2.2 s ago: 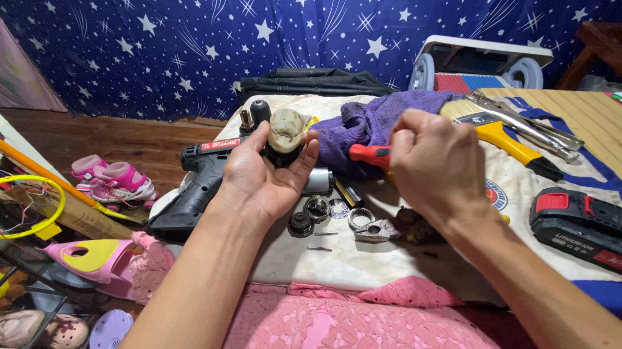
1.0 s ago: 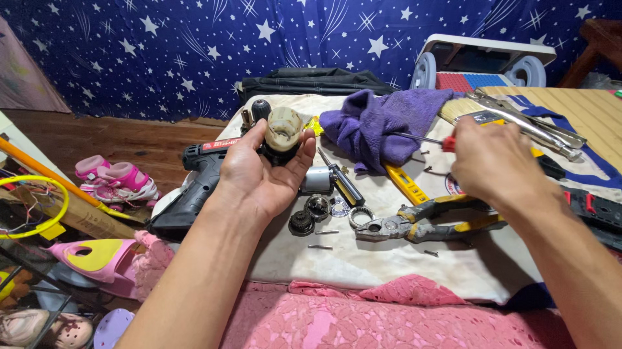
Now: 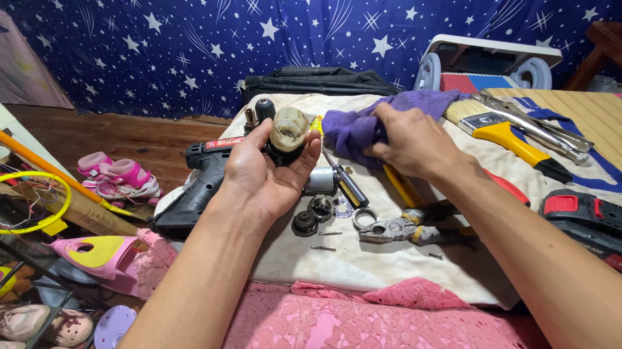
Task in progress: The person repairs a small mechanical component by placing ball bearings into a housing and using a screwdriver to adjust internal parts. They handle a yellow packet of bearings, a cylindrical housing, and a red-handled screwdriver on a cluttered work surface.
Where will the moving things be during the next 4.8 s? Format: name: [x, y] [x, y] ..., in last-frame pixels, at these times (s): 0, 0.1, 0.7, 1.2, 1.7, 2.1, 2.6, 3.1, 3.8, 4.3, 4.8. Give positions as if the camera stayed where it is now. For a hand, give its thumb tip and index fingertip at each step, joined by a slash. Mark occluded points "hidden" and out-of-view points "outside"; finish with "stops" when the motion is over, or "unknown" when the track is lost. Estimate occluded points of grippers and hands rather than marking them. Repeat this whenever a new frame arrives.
cream and black cylindrical gearbox housing: [289, 134] [288, 134] [284, 136] [279, 137] [276, 138] [277, 139] [276, 142] [275, 142] [289, 172] [286, 175] [280, 175]
purple cloth: [374, 126] [380, 119] [391, 111] stops
slim yellow tester tool: [399, 182] [382, 177] [380, 177] [418, 166] [375, 184] stops
small yellow packet: [317, 124] [317, 124] [317, 124] [317, 124] [317, 124] [317, 124] [312, 124] [317, 109] [305, 126] [287, 119] [277, 122]
left hand: [266, 120]/[300, 124] [265, 121]/[300, 125] [261, 123]/[297, 126] [256, 123]/[294, 126] [253, 126]/[293, 128] [251, 126]/[294, 134] [252, 128]/[294, 135] [251, 126]/[292, 136] [296, 118]/[306, 133] [293, 130]/[297, 133] [284, 131]/[287, 137]
right hand: [368, 151]/[377, 116] [372, 132]/[394, 111] [370, 153]/[409, 156] [413, 170]/[426, 166] [334, 131]/[328, 128] [358, 113]/[341, 105] [320, 122]/[338, 120] [328, 105]/[332, 115] [320, 121]/[318, 132] [321, 122]/[314, 140] [328, 131]/[329, 138]

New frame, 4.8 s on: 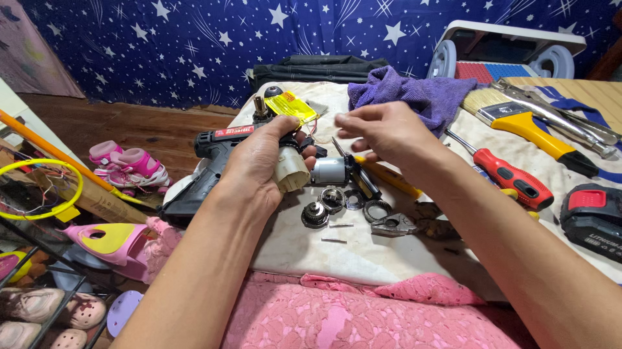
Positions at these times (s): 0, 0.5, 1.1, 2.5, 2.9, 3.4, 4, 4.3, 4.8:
cream and black cylindrical gearbox housing: [290, 165] [293, 165] [293, 164] [305, 161] [280, 137] [285, 138] [287, 139] [311, 154] [295, 128]
small yellow packet: [291, 107] [291, 106] [295, 106] [333, 114] [360, 109] [355, 119] [373, 101] [367, 107] [376, 107]
left hand: [294, 119]/[297, 125] [295, 118]/[299, 125] [296, 117]/[301, 125] [314, 113]/[324, 123] [267, 120]/[299, 110] [268, 118]/[295, 113] [274, 119]/[300, 114] [318, 106]/[325, 114] [277, 118]/[303, 107]
right hand: [340, 120]/[340, 128] [346, 129]/[349, 116] [340, 137]/[337, 131] [333, 126]/[322, 111] [353, 114]/[342, 123] [337, 134]/[341, 142] [355, 106]/[358, 119] [359, 95]/[338, 101] [365, 93]/[351, 101]

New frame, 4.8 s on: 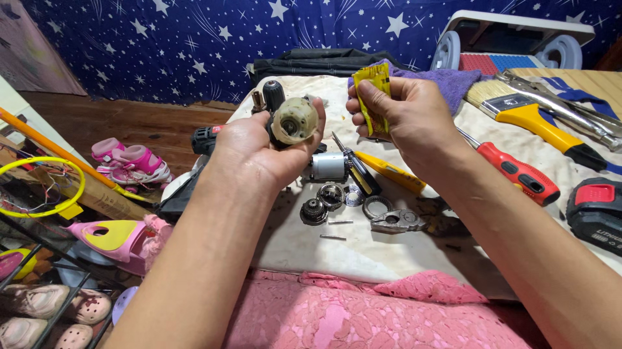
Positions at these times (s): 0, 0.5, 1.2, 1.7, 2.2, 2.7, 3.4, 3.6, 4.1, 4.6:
cream and black cylindrical gearbox housing: [294, 122] [288, 123] [285, 124] [289, 123] [292, 128] [289, 119] [288, 119] [288, 119] [298, 133] [304, 157]
small yellow packet: [373, 97] [370, 102] [369, 106] [362, 104] [358, 112] [358, 99] [330, 102] [325, 103] [347, 108] [335, 105]
left hand: [274, 112]/[301, 100] [276, 118]/[304, 103] [273, 124]/[304, 106] [276, 117]/[300, 102] [275, 111]/[300, 103] [265, 109]/[293, 96] [259, 112]/[282, 90] [258, 113]/[283, 90] [284, 94]/[309, 89] [326, 92]/[328, 98]
right hand: [364, 84]/[350, 92] [360, 91]/[348, 103] [359, 95]/[347, 107] [354, 104]/[345, 117] [351, 103]/[340, 111] [345, 93]/[337, 103] [318, 106]/[316, 114] [314, 92]/[307, 96] [347, 91]/[337, 97] [348, 95]/[340, 94]

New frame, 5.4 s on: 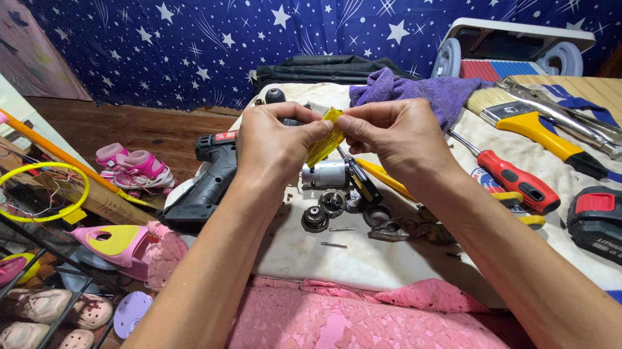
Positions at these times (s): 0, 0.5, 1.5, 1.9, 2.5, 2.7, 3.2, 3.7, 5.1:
cream and black cylindrical gearbox housing: hidden hidden [294, 178] [294, 182] [287, 177] [288, 177] [290, 178] [321, 127] [314, 115]
small yellow packet: [327, 139] [325, 141] [333, 153] [338, 155] [336, 156] [337, 159] [335, 165] [331, 180] [331, 180]
left hand: [330, 124]/[323, 125] [333, 124]/[325, 126] [330, 130]/[330, 136] [332, 139]/[323, 147] [330, 142]/[328, 141] [332, 143]/[331, 145] [332, 134]/[323, 149] [298, 111]/[323, 108] [287, 106]/[326, 103]
right hand: [344, 122]/[338, 121] [344, 125]/[333, 124] [344, 123]/[331, 133] [363, 102]/[339, 110] [366, 105]/[340, 127] [367, 108]/[344, 131] [385, 95]/[363, 114] [399, 94]/[369, 109] [336, 98]/[324, 114]

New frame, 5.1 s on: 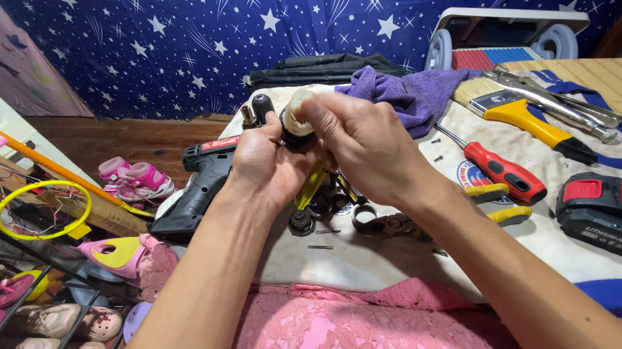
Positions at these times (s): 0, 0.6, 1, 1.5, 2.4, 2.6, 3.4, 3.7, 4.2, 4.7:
left hand: [268, 112]/[306, 106] [263, 108]/[302, 102] [261, 111]/[298, 102] [260, 109]/[298, 103] [254, 100]/[288, 103] [260, 96]/[293, 115] [261, 96]/[293, 112] [267, 92]/[297, 105] [273, 118]/[287, 116] [264, 110]/[292, 102]
right hand: [302, 103]/[296, 118] [300, 128]/[306, 116] [304, 113]/[299, 123] [300, 120]/[297, 128] [300, 124]/[294, 126] [301, 132]/[301, 114] [293, 132]/[295, 129] [294, 133]/[294, 135] [279, 124]/[309, 143] [296, 73]/[275, 117]

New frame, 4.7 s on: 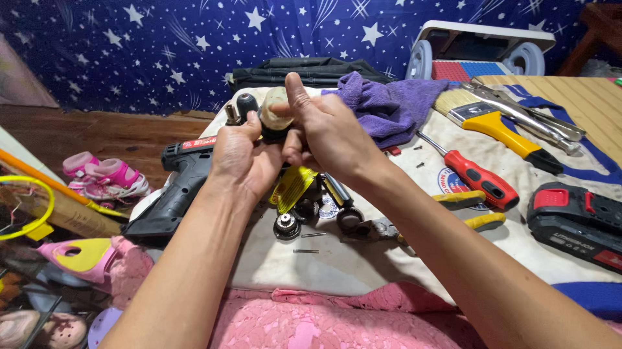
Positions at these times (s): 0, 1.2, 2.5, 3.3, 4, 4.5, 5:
cream and black cylindrical gearbox housing: [275, 111] [272, 116] [266, 116] [274, 119] [268, 106] [257, 108] [256, 116]
small yellow packet: [293, 188] [293, 188] [293, 188] [293, 188] [293, 188] [293, 188] [296, 166]
left hand: [253, 109]/[281, 102] [253, 111]/[273, 104] [234, 98]/[266, 99] [249, 102]/[260, 99] [233, 92]/[260, 93] [223, 96]/[252, 90] [229, 99]/[257, 96]
right hand: [289, 73]/[265, 116] [265, 109]/[277, 121] [273, 133]/[273, 114] [343, 71]/[296, 114] [341, 74]/[322, 98] [300, 152]/[326, 140] [286, 153]/[299, 151]

